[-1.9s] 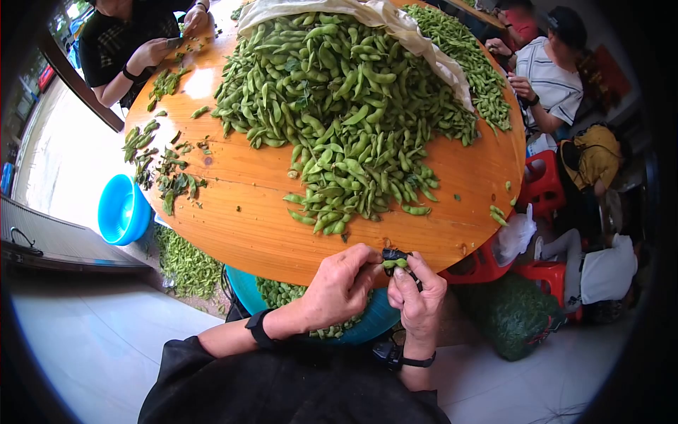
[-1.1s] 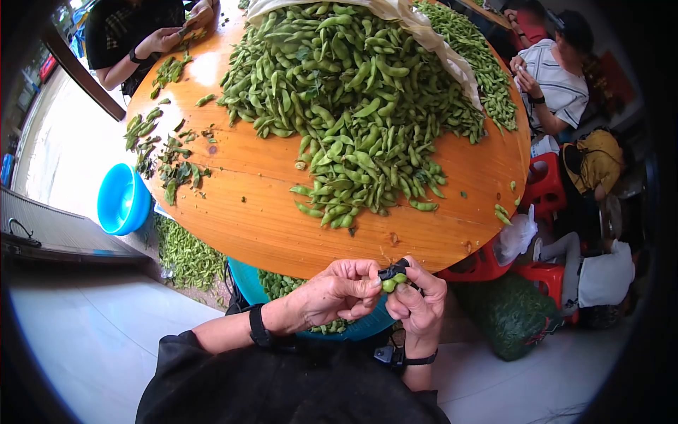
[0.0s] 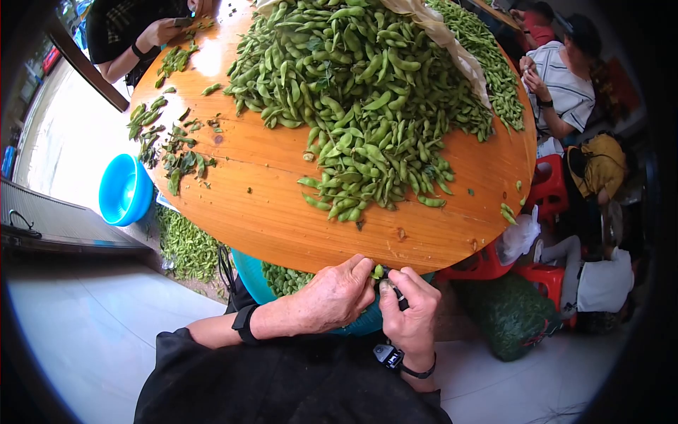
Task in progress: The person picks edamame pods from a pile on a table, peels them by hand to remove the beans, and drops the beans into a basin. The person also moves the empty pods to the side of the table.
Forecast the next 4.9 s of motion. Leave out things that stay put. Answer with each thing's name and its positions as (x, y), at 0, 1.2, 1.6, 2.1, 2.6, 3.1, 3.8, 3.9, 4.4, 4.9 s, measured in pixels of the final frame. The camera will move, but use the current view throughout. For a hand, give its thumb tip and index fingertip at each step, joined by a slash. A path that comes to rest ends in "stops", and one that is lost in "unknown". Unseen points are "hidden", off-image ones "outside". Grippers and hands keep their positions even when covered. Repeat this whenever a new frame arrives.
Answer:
small black shelling tool: (390, 280) (383, 289) (384, 299) (382, 290) (380, 288) (378, 290) (473, 263) (472, 256) (450, 198) (401, 253)
green edamame pod: (378, 273) (370, 296) (357, 311) (372, 298) (368, 291) (364, 287) (465, 261) hidden hidden hidden
curved green edamame pod: (431, 201) (431, 201) (431, 201) (431, 201) (431, 201) (431, 201) (431, 201) (431, 201) (431, 201) (419, 220)
left hand: (369, 286)/(365, 274) (371, 287)/(370, 287) (367, 295)/(366, 299) (369, 299)/(359, 286) (361, 297)/(367, 280) (357, 292)/(367, 279) (352, 282)/(362, 262) (359, 268)/(365, 256) (374, 308)/(378, 302) (367, 266)/(388, 247)
right hand: (384, 286)/(387, 276) (375, 299)/(376, 289) (371, 305)/(368, 301) (375, 301)/(375, 289) (375, 296)/(376, 285) (375, 296)/(375, 285) (465, 275)/(469, 263) (466, 269)/(473, 254) (447, 216)/(452, 199) (399, 264)/(403, 251)

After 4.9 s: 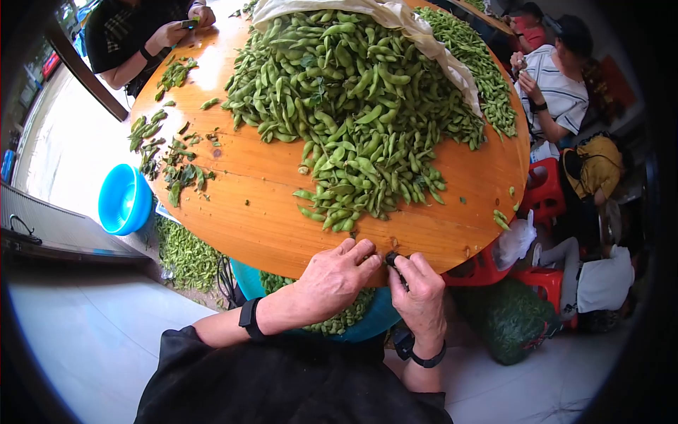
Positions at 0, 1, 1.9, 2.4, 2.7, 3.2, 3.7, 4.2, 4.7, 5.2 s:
small black shelling tool: (393, 261) (384, 267) (387, 308) (382, 284) (374, 269) (369, 269) (384, 268) stops
curved green edamame pod: (411, 229) (383, 269) (363, 317) (367, 283) (362, 267) (361, 267) (384, 270) (385, 273) (383, 272) (376, 270)
left hand: (361, 274)/(380, 256) (374, 280)/(367, 272) (371, 299)/(370, 303) (367, 281)/(370, 276) (357, 264)/(377, 263) (352, 267)/(372, 256) (371, 277)/(371, 283) (368, 280)/(368, 288) (371, 283)/(364, 276) (366, 274)/(363, 297)
right hand: (392, 272)/(395, 259) (386, 282)/(379, 270) (374, 321)/(368, 315) (378, 292)/(380, 282) (369, 284)/(371, 271) (365, 282)/(370, 272) (385, 281)/(382, 271) (381, 278)/(382, 268) (386, 277)/(387, 268) (378, 277)/(374, 267)

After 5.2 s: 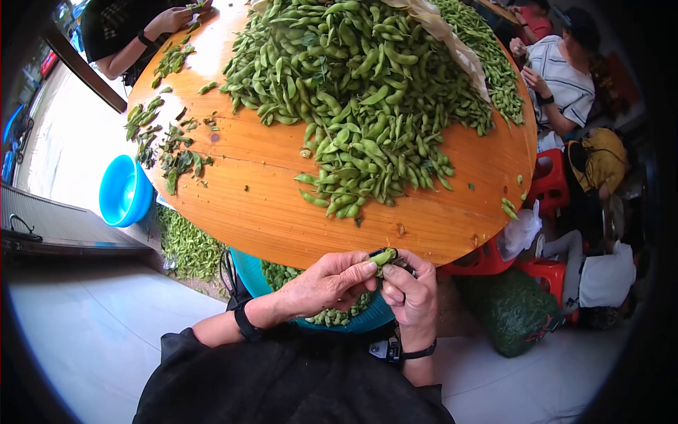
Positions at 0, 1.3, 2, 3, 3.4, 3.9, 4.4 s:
small black shelling tool: (391, 258) (480, 255) (396, 270) (438, 257) (463, 241) (379, 246) (376, 248)
curved green edamame pod: (382, 259) (475, 240) hidden hidden hidden hidden hidden
short green edamame pod: hidden hidden hidden hidden hidden (338, 213) (331, 229)
left hand: (372, 264)/(368, 288) (374, 274)/(394, 278) (383, 288)/(390, 253) (361, 311)/(363, 307) (351, 222)/(354, 207) (337, 229)/(335, 216) (327, 237)/(325, 220)
right hand: (385, 267)/(380, 256) (471, 254)/(476, 250) (392, 287)/(399, 272) (430, 269)/(437, 260) (459, 253)/(465, 239) (382, 263)/(376, 248) (380, 261)/(375, 247)

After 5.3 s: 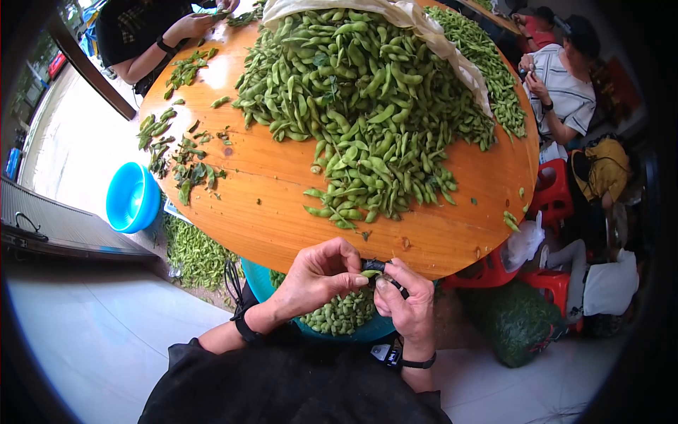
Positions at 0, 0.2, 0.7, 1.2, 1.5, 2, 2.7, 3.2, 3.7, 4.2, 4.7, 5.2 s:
small black shelling tool: (376, 267) (374, 274) (379, 266) (381, 267) (393, 266) (394, 271) (394, 263) (384, 263) (384, 264) (381, 270) (387, 256) (461, 252)
short green edamame pod: (370, 273) (372, 283) (378, 271) (382, 278) (383, 292) (380, 293) (377, 283) (376, 283) (374, 288) (370, 279) (377, 282) (442, 263)
left hand: (363, 279)/(356, 272) (361, 288)/(360, 271) (369, 273)/(359, 255) (370, 275)/(372, 258) (375, 290)/(375, 288) (372, 296)/(369, 291) (373, 293)/(358, 287) (376, 293)/(365, 287) (371, 275)/(360, 295) (377, 283)/(366, 291) (368, 275)/(367, 295) (349, 261)/(383, 277)
right hand: (377, 285)/(373, 269) (379, 290)/(371, 275) (384, 291)/(375, 278) (385, 283)/(381, 273) (388, 282)/(388, 264) (386, 289)/(387, 269) (385, 279)/(381, 262) (388, 276)/(379, 261) (382, 280)/(377, 263) (378, 282)/(385, 273) (385, 272)/(380, 254) (452, 262)/(455, 250)

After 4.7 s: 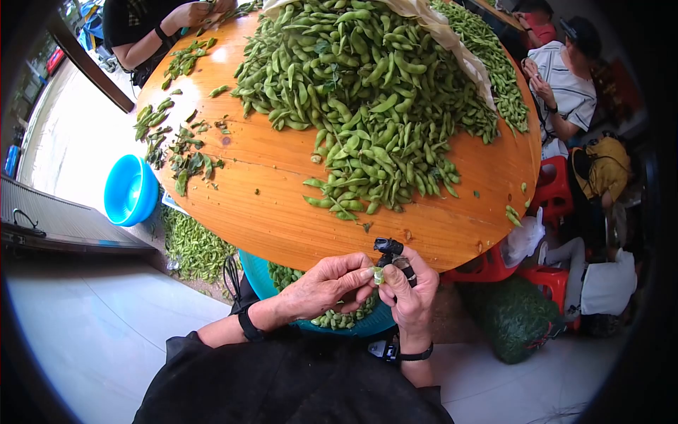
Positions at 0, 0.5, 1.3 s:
small black shelling tool: (389, 249) (464, 246) (464, 239)
short green edamame pod: (378, 276) (445, 256) hidden
left hand: (370, 268)/(368, 288) (350, 253)/(384, 270) (311, 206)/(324, 192)
right hand: (387, 265)/(382, 246) (454, 256)/(458, 244) (456, 248)/(466, 238)

